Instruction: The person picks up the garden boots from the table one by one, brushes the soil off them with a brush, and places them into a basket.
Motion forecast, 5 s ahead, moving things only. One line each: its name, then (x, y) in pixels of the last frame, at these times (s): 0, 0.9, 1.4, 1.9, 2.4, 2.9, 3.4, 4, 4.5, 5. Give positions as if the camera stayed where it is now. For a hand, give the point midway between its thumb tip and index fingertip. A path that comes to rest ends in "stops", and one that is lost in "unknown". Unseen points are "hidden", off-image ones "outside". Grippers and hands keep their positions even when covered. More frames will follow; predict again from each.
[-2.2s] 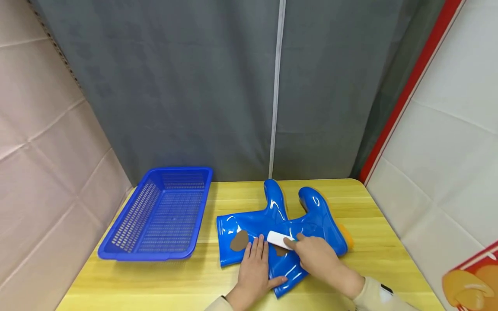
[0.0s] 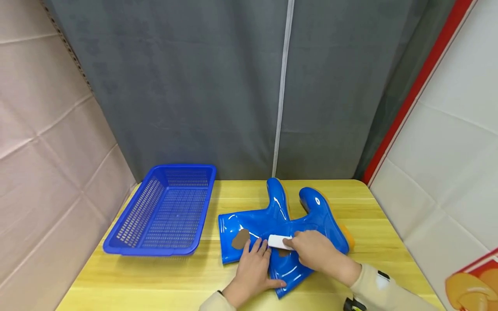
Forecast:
white scrub brush with green handle: (283, 243) (303, 258) (301, 250) (302, 246) (317, 244) (312, 247) (304, 258) (291, 251) (294, 245) (316, 234)
right hand: (290, 252) (311, 267) (310, 263) (313, 258) (328, 257) (321, 261) (311, 276) (298, 266) (304, 259) (325, 250)

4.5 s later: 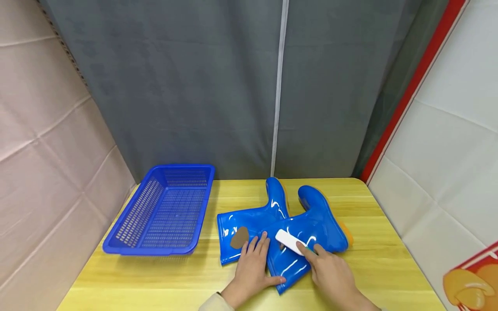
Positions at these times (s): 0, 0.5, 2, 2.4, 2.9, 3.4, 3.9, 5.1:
white scrub brush with green handle: (293, 244) (315, 233) (303, 240) (307, 240) (308, 234) (312, 234) (303, 254) (303, 243)
right hand: (303, 257) (324, 248) (313, 255) (316, 255) (317, 250) (319, 246) (312, 268) (311, 258)

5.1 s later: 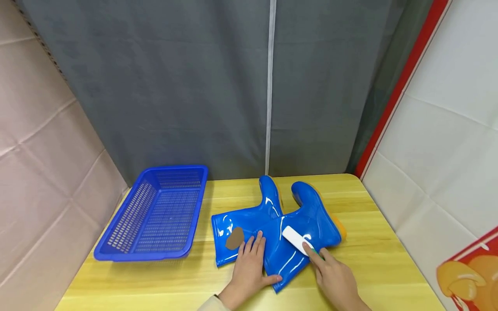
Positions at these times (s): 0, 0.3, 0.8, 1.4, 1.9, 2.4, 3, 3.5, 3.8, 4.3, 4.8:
white scrub brush with green handle: (299, 241) (297, 235) (312, 249) (314, 238) (329, 244) (315, 237) (325, 250) (332, 244) (298, 233) (328, 251) (309, 238)
right hand: (307, 256) (308, 251) (321, 264) (322, 253) (340, 258) (325, 251) (335, 263) (341, 257) (310, 245) (339, 262) (321, 247)

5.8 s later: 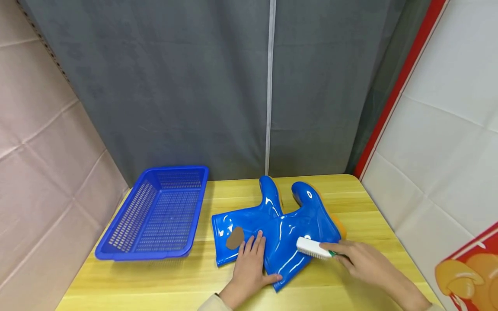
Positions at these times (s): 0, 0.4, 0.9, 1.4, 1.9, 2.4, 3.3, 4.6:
white scrub brush with green handle: (316, 249) (312, 243) (316, 254) (309, 246) (301, 258) (312, 265) (327, 278) (319, 230)
right hand: (328, 255) (323, 248) (329, 258) (320, 251) (310, 259) (322, 265) (338, 279) (330, 238)

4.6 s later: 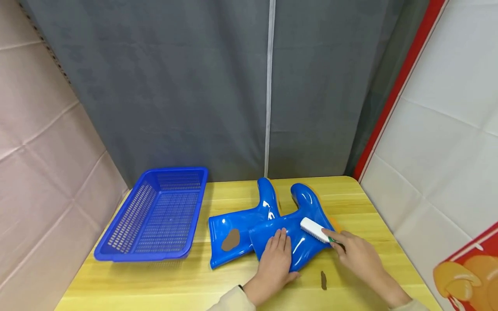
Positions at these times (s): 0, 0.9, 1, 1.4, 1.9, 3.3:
white scrub brush with green handle: (318, 232) (328, 224) (330, 220) (333, 218) (332, 222) (342, 213)
blue rubber garden boot: (298, 227) (297, 226) (297, 222) (296, 201) (296, 211) (294, 208)
left hand: (296, 258) (300, 243) (299, 238) (305, 210) (295, 227) (316, 204)
right hand: (329, 240) (338, 232) (340, 229) (343, 227) (341, 230) (352, 220)

